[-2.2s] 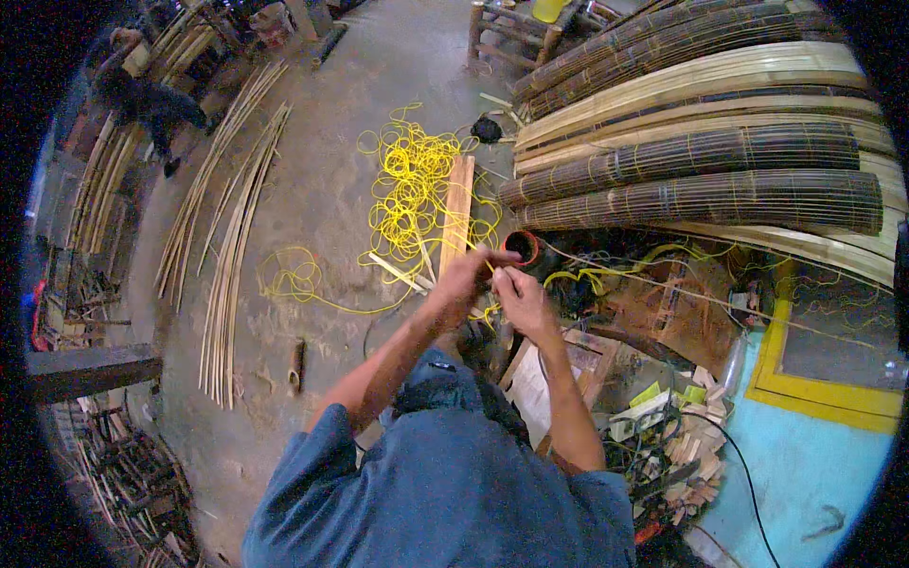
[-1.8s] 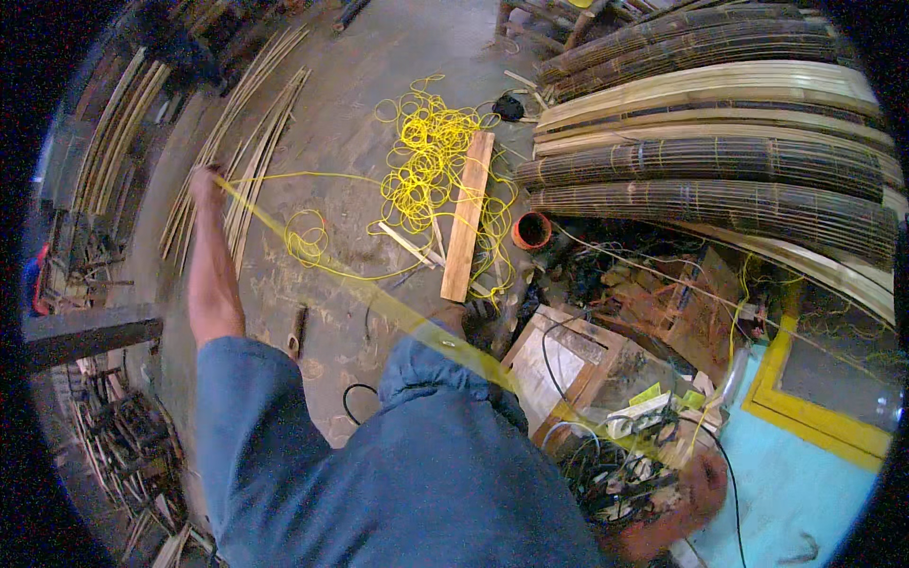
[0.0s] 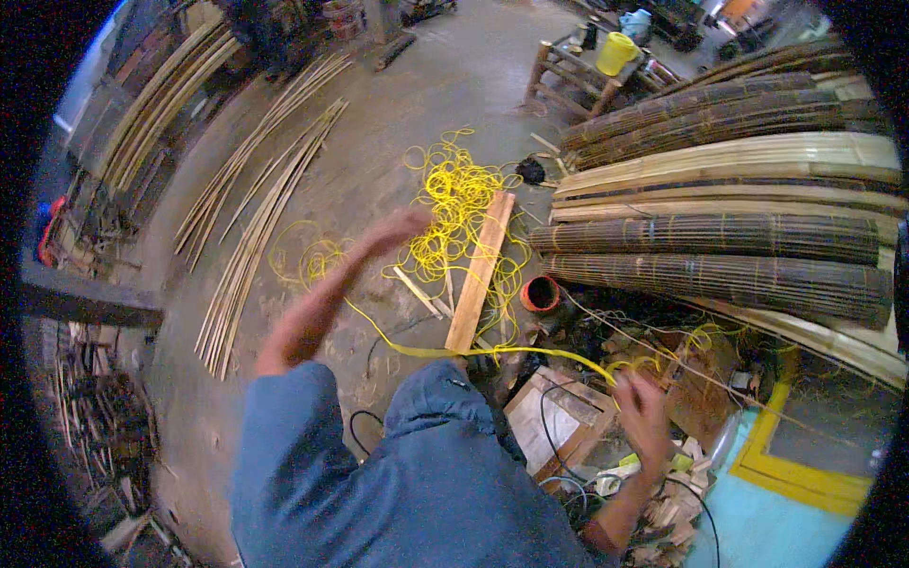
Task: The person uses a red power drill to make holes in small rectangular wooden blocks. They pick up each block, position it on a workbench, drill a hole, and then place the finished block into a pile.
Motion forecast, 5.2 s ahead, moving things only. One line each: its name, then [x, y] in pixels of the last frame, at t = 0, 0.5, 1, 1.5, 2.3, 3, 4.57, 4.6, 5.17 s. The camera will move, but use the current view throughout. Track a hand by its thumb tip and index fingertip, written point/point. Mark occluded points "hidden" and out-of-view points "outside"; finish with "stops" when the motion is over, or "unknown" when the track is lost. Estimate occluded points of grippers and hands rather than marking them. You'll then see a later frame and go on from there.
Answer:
yellow cord: [497, 351] [610, 315] [542, 266] [538, 311] [492, 309] [498, 274] [546, 275] [540, 274] [530, 331]
left hand: [397, 237]/[406, 232] [610, 311]/[596, 328] [448, 86]/[444, 100] [519, 290]/[518, 289] [369, 171]/[364, 161] [315, 128]/[312, 128] [477, 225]/[484, 214] [451, 189]/[455, 182] [499, 263]/[500, 252]
right hand: [616, 385]/[620, 380] [617, 301]/[609, 308] [604, 396]/[605, 386] [555, 321]/[551, 329] [618, 393]/[615, 392] [675, 425]/[668, 428] [614, 370]/[606, 378] [625, 382]/[618, 389] [580, 352]/[573, 354]

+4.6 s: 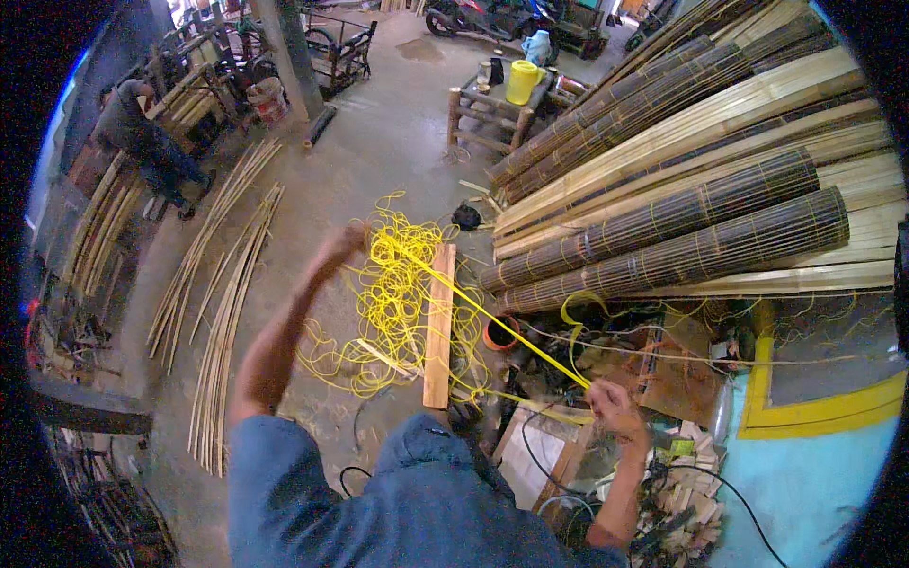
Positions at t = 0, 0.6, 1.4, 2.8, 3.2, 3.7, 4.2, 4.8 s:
yellow cord: [480, 308] [486, 362] [454, 332] [524, 310] [560, 357] [555, 326] [355, 419] [468, 329]
left hand: [386, 249]/[390, 241] [443, 306]/[444, 297] [301, 208]/[294, 201] [401, 230]/[404, 227] [543, 351]/[540, 347] [514, 314]/[515, 307] [216, 195]/[223, 208] [413, 262]/[404, 282]
right hand: [589, 387]/[585, 396] [538, 370]/[534, 374] [624, 403]/[619, 402] [602, 349]/[594, 358] [582, 371]/[580, 381] [580, 349]/[577, 357] [701, 465]/[695, 464] [512, 384]/[506, 376]

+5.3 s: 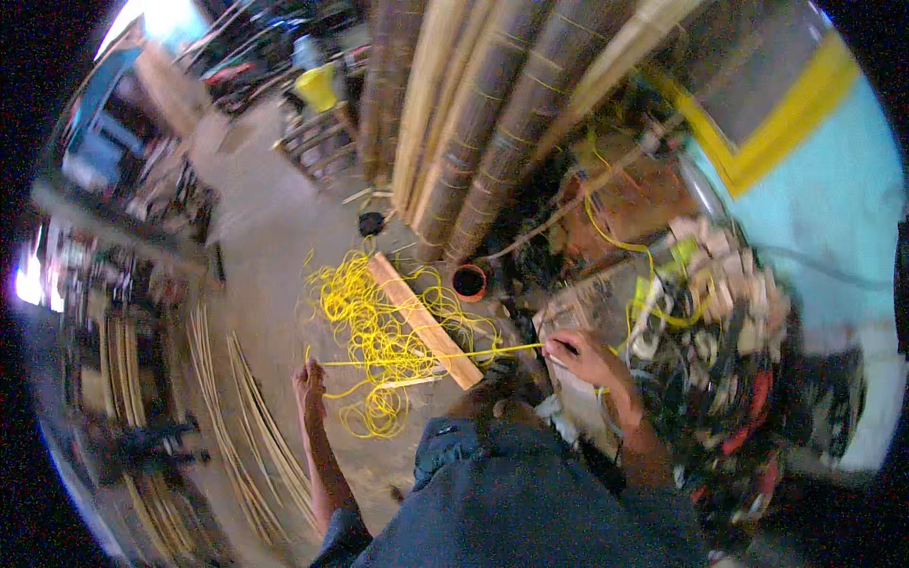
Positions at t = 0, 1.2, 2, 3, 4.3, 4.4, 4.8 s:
yellow cord: [433, 358] [567, 290] [571, 277] [574, 245] [504, 197] [493, 225] [534, 270]
machete with black handle: hidden [721, 346] [637, 249] [665, 315] [751, 334] stops
left hand: [313, 353]/[323, 369] [560, 289]/[555, 302] [568, 289]/[568, 288] [571, 254]/[563, 261] [490, 209]/[488, 221] [486, 233]/[484, 250] [530, 276]/[523, 295]
right hand: [550, 345]/[549, 345] [696, 392]/[724, 397] [599, 303]/[613, 302] [674, 377]/[697, 365] [721, 363]/[741, 372] [719, 373]/[739, 371] [616, 301]/[608, 302]

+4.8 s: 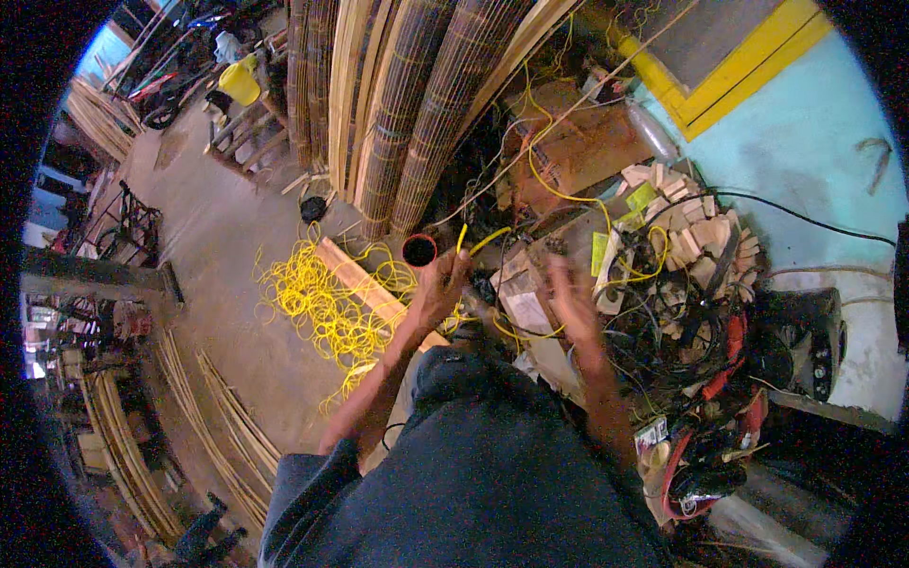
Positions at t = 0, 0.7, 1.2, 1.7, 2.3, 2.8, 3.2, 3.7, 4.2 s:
yellow cord: [472, 244] [509, 276] [495, 284] [454, 226] [416, 322] [474, 312] [454, 313] [477, 337] [447, 330]
left hand: [468, 253]/[465, 272] [492, 296]/[503, 294] [466, 304]/[466, 294] [332, 290]/[330, 275] [347, 360]/[324, 338] [446, 347]/[448, 354] [452, 335]/[450, 338] [478, 353]/[482, 360] [448, 356]/[448, 356]
right hand: [567, 262]/[559, 262] [508, 282]/[513, 284] [502, 275]/[503, 246] [598, 190]/[587, 198] [481, 316]/[484, 321] [496, 299]/[489, 310] [466, 347]/[462, 337] [489, 343]/[483, 330] [457, 339]/[457, 339]

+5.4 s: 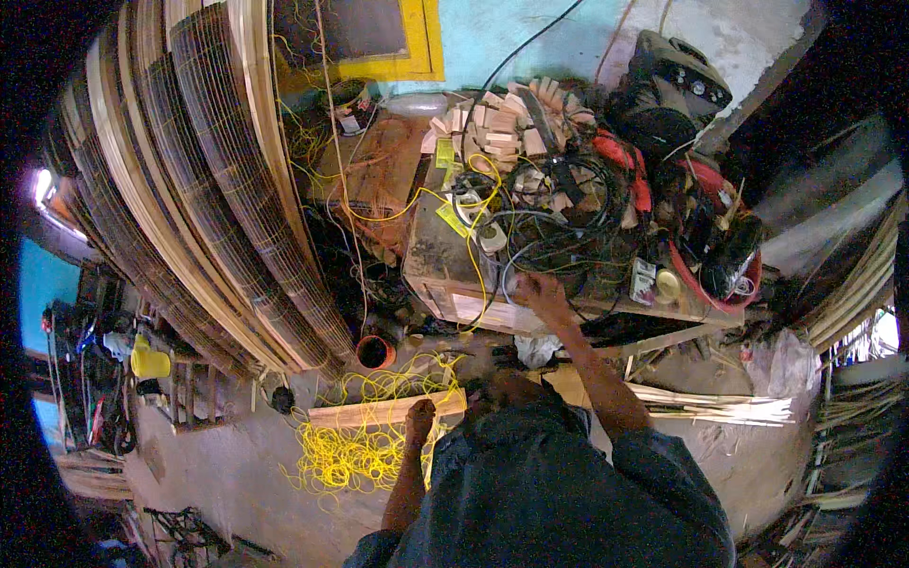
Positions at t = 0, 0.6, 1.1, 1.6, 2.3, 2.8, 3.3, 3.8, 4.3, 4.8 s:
yellow cord: [372, 433] [477, 250] [365, 307] [412, 369] [398, 389] [384, 408] stops
machete with black handle: [547, 135] [547, 135] [547, 135] [547, 133] [741, 214] [747, 220] hidden hidden hidden hidden
left hand: [430, 405]/[432, 405] [435, 451]/[433, 450] [362, 305]/[355, 296] [381, 292]/[379, 289] [441, 348]/[440, 348] [428, 366]/[427, 366] [421, 424]/[419, 423] [433, 390]/[431, 391] [428, 419]/[427, 419] [414, 386]/[416, 386]
right hand: [516, 285]/[524, 275] [498, 204]/[496, 209] [455, 327]/[446, 314] [548, 195]/[568, 179] [715, 272]/[734, 265] [741, 235]/[747, 232] [678, 199]/[680, 196] [617, 274]/[621, 261] [663, 218]/[667, 211] [621, 227]/[627, 221]

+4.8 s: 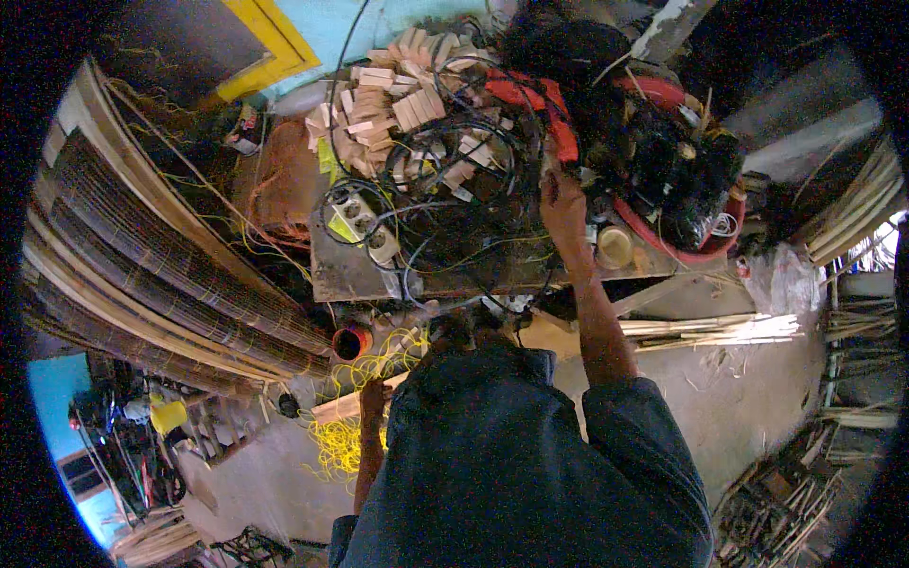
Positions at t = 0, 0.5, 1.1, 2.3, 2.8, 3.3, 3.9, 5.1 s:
coiled black cable: [454, 163] [454, 163] [454, 163] [454, 163] [454, 163] [474, 164] [470, 161] [468, 150]
left hand: [380, 381]/[383, 378] [415, 411]/[418, 412] [420, 390]/[425, 389] [395, 371]/[401, 373] [387, 358]/[393, 361] [379, 372]/[385, 375] [381, 387]/[388, 390] [393, 391]/[402, 387]
right hand: [546, 182]/[555, 171] [493, 160]/[498, 150] [376, 111]/[374, 95] [481, 52]/[488, 42] [468, 69]/[480, 72] [453, 214]/[458, 181] [474, 184]/[478, 162] [417, 120]/[445, 88]

